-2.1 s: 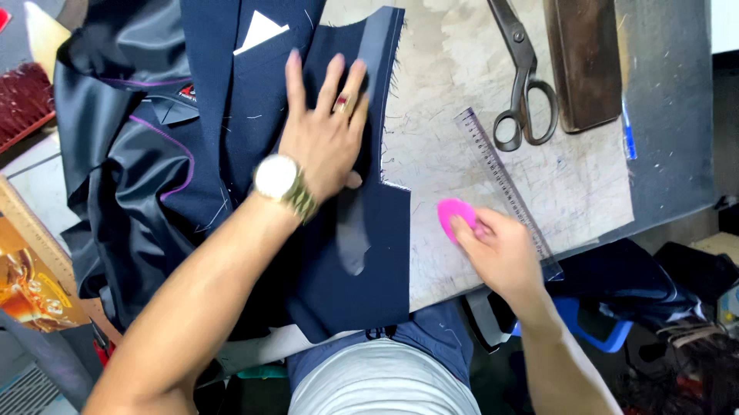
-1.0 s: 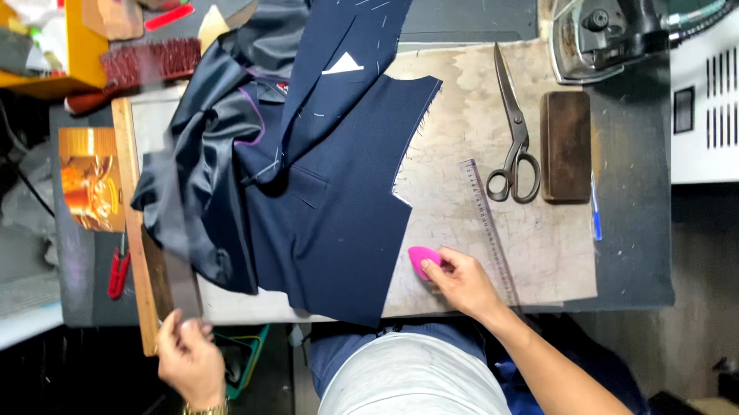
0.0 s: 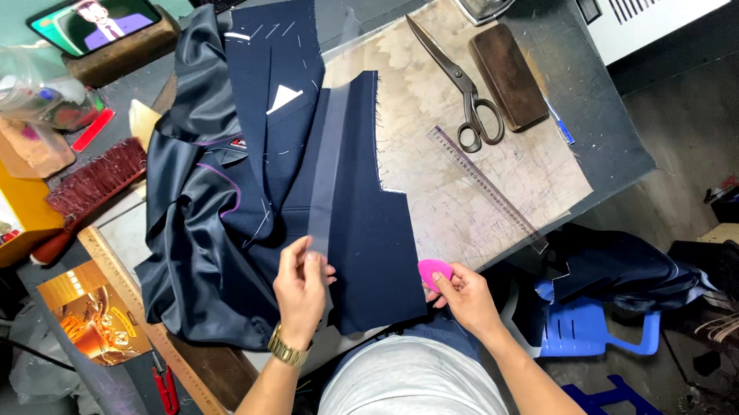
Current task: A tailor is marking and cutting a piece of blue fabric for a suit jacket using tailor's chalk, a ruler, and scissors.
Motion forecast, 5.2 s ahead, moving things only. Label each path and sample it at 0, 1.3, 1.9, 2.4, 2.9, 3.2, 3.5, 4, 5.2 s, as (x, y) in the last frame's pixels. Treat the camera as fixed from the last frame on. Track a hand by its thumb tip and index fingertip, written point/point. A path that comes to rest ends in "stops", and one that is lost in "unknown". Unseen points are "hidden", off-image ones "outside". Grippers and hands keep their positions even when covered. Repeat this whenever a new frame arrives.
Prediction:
navy jacket panel with white pocket piece: (277, 202) (277, 202) (277, 202) (277, 202) (277, 202) (277, 202) (277, 202) (277, 202) (284, 235)
translucent curved ruler: (331, 144) (358, 128) (192, 179) (166, 369) (140, 386) (130, 378) (142, 377) (99, 379) hidden
pink tailor's chalk: (434, 273) (479, 202) (449, 189) (181, 164) (20, 134) outside outside hidden hidden
large tailor's scissors: (465, 90) (465, 90) (465, 90) (465, 90) (465, 90) (465, 90) (465, 90) (465, 90) (496, 186)
left hand: (311, 255)/(310, 240) (358, 213)/(356, 210) (218, 344)/(212, 332) outside outside outside outside (129, 410)/(119, 407) (386, 236)/(380, 224)
right hand: (432, 274)/(429, 278) (475, 206)/(474, 214) (449, 189)/(448, 195) (182, 170)/(185, 168) (57, 147)/(53, 146) (19, 172)/(21, 157) (29, 230)/(16, 227) (91, 259)/(93, 251) (532, 210)/(538, 212)

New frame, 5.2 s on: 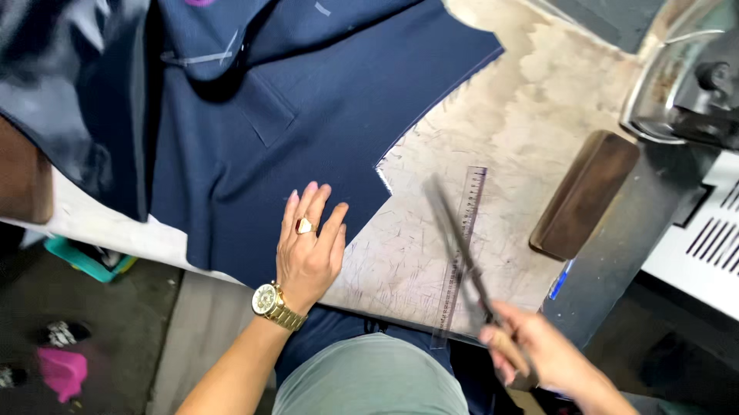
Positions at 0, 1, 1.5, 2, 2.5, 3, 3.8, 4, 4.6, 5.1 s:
navy jacket panel with white pocket piece: (237, 104) (255, 148) (255, 148) (255, 148) (255, 148) (255, 148) (255, 148) (255, 148) (255, 148) (255, 85)
large tailor's scissors: (473, 282) (431, 263) (428, 257) (429, 257) (431, 257) (430, 256) (427, 254) (428, 255) (427, 255) (412, 289)
left hand: (337, 221)/(344, 206) (360, 201)/(367, 204) (363, 204)/(369, 205) (364, 202)/(369, 203) (364, 203)/(371, 203) (365, 200)/(370, 202) (365, 199)/(370, 202) (365, 199)/(370, 202) (372, 201)/(370, 203) (377, 229)/(367, 191)
right hand: (478, 336)/(479, 339) (440, 320)/(431, 290) (436, 321)/(432, 294) (438, 321)/(435, 297) (440, 324)/(439, 296) (437, 321)/(436, 301) (433, 323)/(434, 301) (434, 322)/(434, 303) (436, 316)/(439, 313) (424, 354)/(393, 332)

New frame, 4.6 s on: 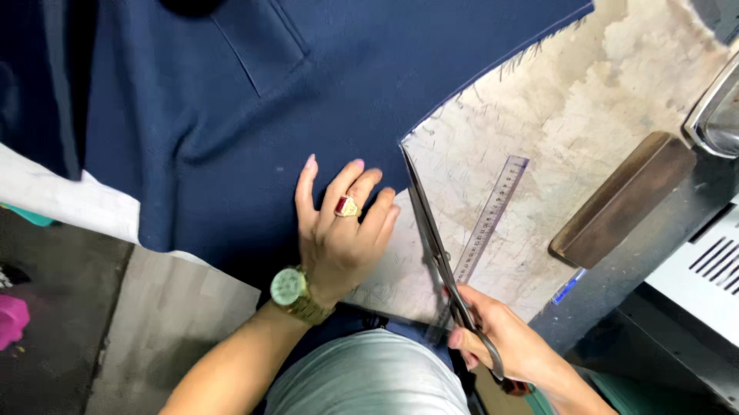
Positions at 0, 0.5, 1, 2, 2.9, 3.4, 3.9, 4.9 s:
navy jacket panel with white pocket piece: (248, 92) (248, 3) outside outside outside outside outside outside
large tailor's scissors: (441, 258) (410, 295) (320, 285) (309, 239) (309, 235) (306, 233) (322, 216) (340, 195)
left hand: (391, 193)/(388, 195) (394, 228)/(386, 177) (379, 191)/(369, 183) (369, 185)/(362, 178) (369, 182)/(360, 180) (365, 173)/(365, 172) (363, 170)/(364, 168) (366, 150)/(354, 157)
right hand: (444, 330)/(440, 319) (426, 371)/(387, 335) (296, 341)/(290, 304) (246, 285)/(271, 257) (243, 276)/(260, 258) (237, 281)/(259, 255) (252, 244)/(272, 236) (270, 213)/(288, 213)

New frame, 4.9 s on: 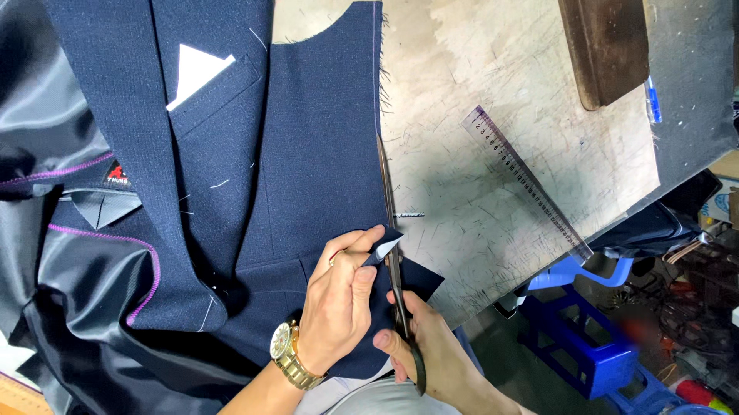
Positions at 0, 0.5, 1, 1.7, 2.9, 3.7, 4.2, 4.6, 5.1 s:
navy jacket panel with white pocket piece: (214, 236) (215, 232) (211, 232) (202, 223) (200, 224) (204, 220) (205, 218) (208, 217) (191, 241)
large tailor's scissors: (394, 263) (394, 261) (388, 245) (387, 212) (379, 181) (379, 161) (377, 154) (388, 154) (517, 11)
left hand: (364, 269)/(366, 271) (353, 265)/(361, 266) (338, 266)/(357, 262) (323, 258)/(337, 262) (312, 250)/(324, 266) (311, 249)/(326, 263) (311, 247)/(328, 259) (314, 248)/(330, 259) (238, 284)/(254, 278)
right hand: (370, 334)/(384, 301) (378, 336)/(378, 311) (362, 311)/(372, 290) (357, 291)/(369, 269) (344, 256)/(360, 264) (344, 233)/(363, 248) (344, 223)/(361, 236) (382, 235)/(379, 246) (523, 106)/(526, 52)

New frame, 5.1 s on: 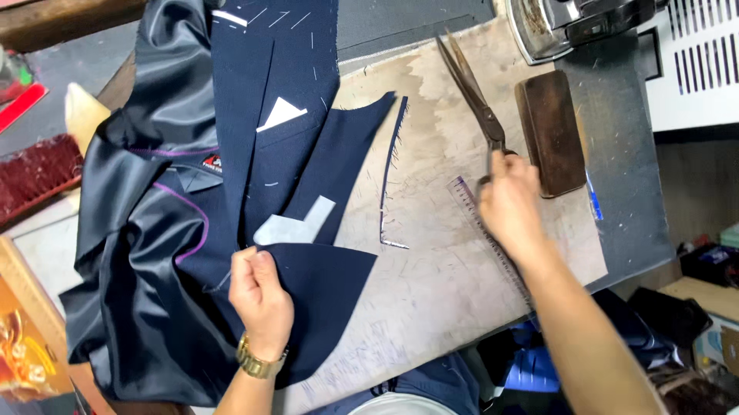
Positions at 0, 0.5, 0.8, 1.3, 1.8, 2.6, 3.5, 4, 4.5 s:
navy jacket panel with white pocket piece: (231, 225) (226, 250) (219, 255) (240, 270) (248, 274) (262, 271) stops
large tailor's scissors: (490, 124) (485, 124) (485, 124) (485, 124) (480, 124) (482, 116) (484, 222) (484, 222) (493, 225)
thin navy fabric offcut: (388, 173) (387, 140) hidden hidden hidden hidden hidden hidden hidden
left hand: (257, 258)/(268, 260) (338, 289)/(333, 285) (292, 331)/(291, 324) (368, 370)/(370, 362) (399, 331)/(387, 317) (377, 236)/(374, 190) (381, 242)/(377, 186) (382, 242)/(378, 186) (385, 236)/(380, 183)
right hand: (491, 187)/(496, 151) (358, 190)/(380, 150) outside/(448, 402) (419, 299)/(415, 296) (476, 193)/(474, 187) (503, 182)/(500, 145) (530, 256)/(531, 258) (527, 259)/(543, 250) (541, 263)/(536, 261)

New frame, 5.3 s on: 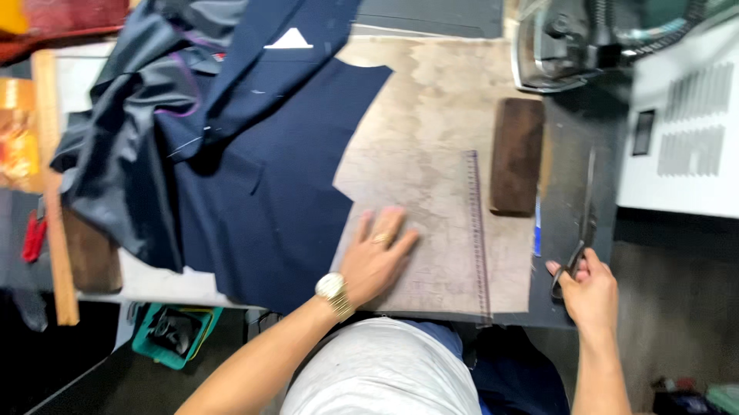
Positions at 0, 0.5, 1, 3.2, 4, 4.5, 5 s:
navy jacket panel with white pocket piece: (225, 150) (215, 162) (217, 152) (399, 367) (436, 376) (417, 374) (417, 374)
second navy jacket panel: (520, 369) (520, 369) (520, 369) (520, 369) (520, 369) (527, 390) (439, 267)
left hand: (406, 254)/(414, 234) (288, 297)/(290, 292) (206, 296)/(211, 284) outside (506, 373)/(471, 357) outside outside
right hand: (550, 266)/(569, 271) (531, 227)/(533, 224) (318, 255)/(319, 243) outside outside outside outside

